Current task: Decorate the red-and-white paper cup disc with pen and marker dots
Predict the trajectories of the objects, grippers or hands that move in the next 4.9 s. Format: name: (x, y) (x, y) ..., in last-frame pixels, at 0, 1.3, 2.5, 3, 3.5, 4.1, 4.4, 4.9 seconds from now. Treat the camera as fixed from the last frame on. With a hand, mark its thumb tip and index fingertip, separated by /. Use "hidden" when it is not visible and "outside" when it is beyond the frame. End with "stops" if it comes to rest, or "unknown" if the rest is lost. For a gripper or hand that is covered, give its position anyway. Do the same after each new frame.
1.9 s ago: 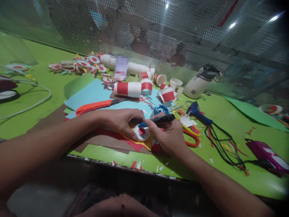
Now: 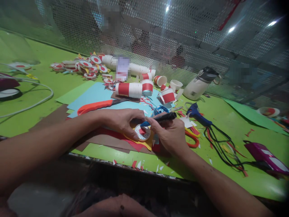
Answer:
black marker with blue tip: (158, 119) (159, 121) (168, 118) (200, 97) (168, 106) (196, 100) (161, 118) (158, 119)
right hand: (147, 118)/(151, 128) (147, 120)/(151, 128) (159, 114)/(158, 117) (192, 91)/(191, 98) (161, 105)/(169, 112) (192, 88)/(189, 104) (154, 114)/(156, 121) (151, 116)/(152, 123)

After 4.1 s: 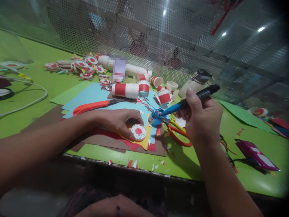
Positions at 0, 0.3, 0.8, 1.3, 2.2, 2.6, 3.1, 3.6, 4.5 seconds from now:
black marker with blue tip: (189, 101) (156, 118) (153, 119) (152, 119) (152, 119) (152, 119) (162, 115) (154, 119) (152, 118)
right hand: (185, 89)/(182, 105) (149, 114)/(151, 121) (146, 116)/(148, 123) (145, 117)/(146, 123) (145, 118)/(146, 122) (144, 119)/(147, 127) (153, 111)/(155, 121) (147, 117)/(148, 123) (144, 117)/(148, 125)

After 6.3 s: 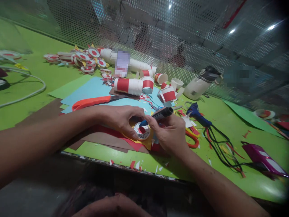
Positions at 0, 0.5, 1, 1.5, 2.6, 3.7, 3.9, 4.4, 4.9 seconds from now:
black marker with blue tip: (156, 117) (171, 115) (161, 118) (160, 119) (170, 114) (159, 119) (158, 120) (157, 120) (191, 109)
right hand: (146, 116)/(151, 123) (159, 110)/(163, 121) (154, 114)/(154, 121) (152, 115)/(153, 122) (157, 110)/(160, 122) (150, 117)/(150, 123) (148, 119)/(149, 123) (146, 119)/(149, 127) (186, 96)/(183, 111)

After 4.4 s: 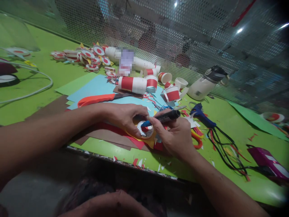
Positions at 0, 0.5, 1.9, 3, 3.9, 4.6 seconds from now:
black marker with blue tip: (161, 119) (197, 108) (197, 95) (163, 117) (165, 116) (161, 118)
right hand: (150, 118)/(152, 125) (192, 95)/(188, 110) (190, 87)/(193, 103) (156, 114)/(155, 119) (158, 113)/(157, 121) (154, 116)/(154, 124)

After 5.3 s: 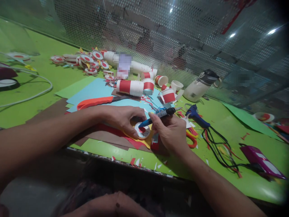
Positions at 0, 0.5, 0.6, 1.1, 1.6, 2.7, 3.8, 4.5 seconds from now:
black marker with blue tip: (157, 117) (165, 115) (162, 116) (158, 118) (159, 117) (196, 98) (173, 107) (169, 109)
right hand: (150, 114)/(154, 127) (157, 111)/(157, 120) (155, 113)/(155, 122) (150, 116)/(152, 123) (153, 113)/(156, 123) (195, 88)/(191, 103) (168, 102)/(171, 113) (168, 103)/(172, 114)

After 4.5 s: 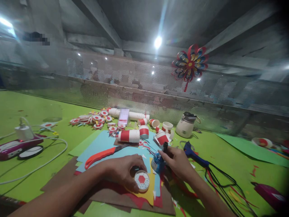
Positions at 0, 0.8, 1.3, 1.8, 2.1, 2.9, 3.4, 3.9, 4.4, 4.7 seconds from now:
black marker with blue tip: (163, 154) (176, 155) (162, 163) (156, 167) (155, 168) (154, 168) (154, 167) (153, 169) (160, 165) (157, 167)
left hand: (138, 199)/(146, 176) (140, 200)/(146, 176) (140, 194)/(144, 177) stops
right hand: (160, 149)/(167, 159) (167, 151)/(168, 154) (152, 160)/(157, 164) (149, 166)/(151, 169) (147, 167)/(149, 170) (146, 167)/(148, 170) (146, 167)/(148, 169) (145, 169)/(148, 173) (149, 164)/(154, 168) (148, 165)/(152, 172)

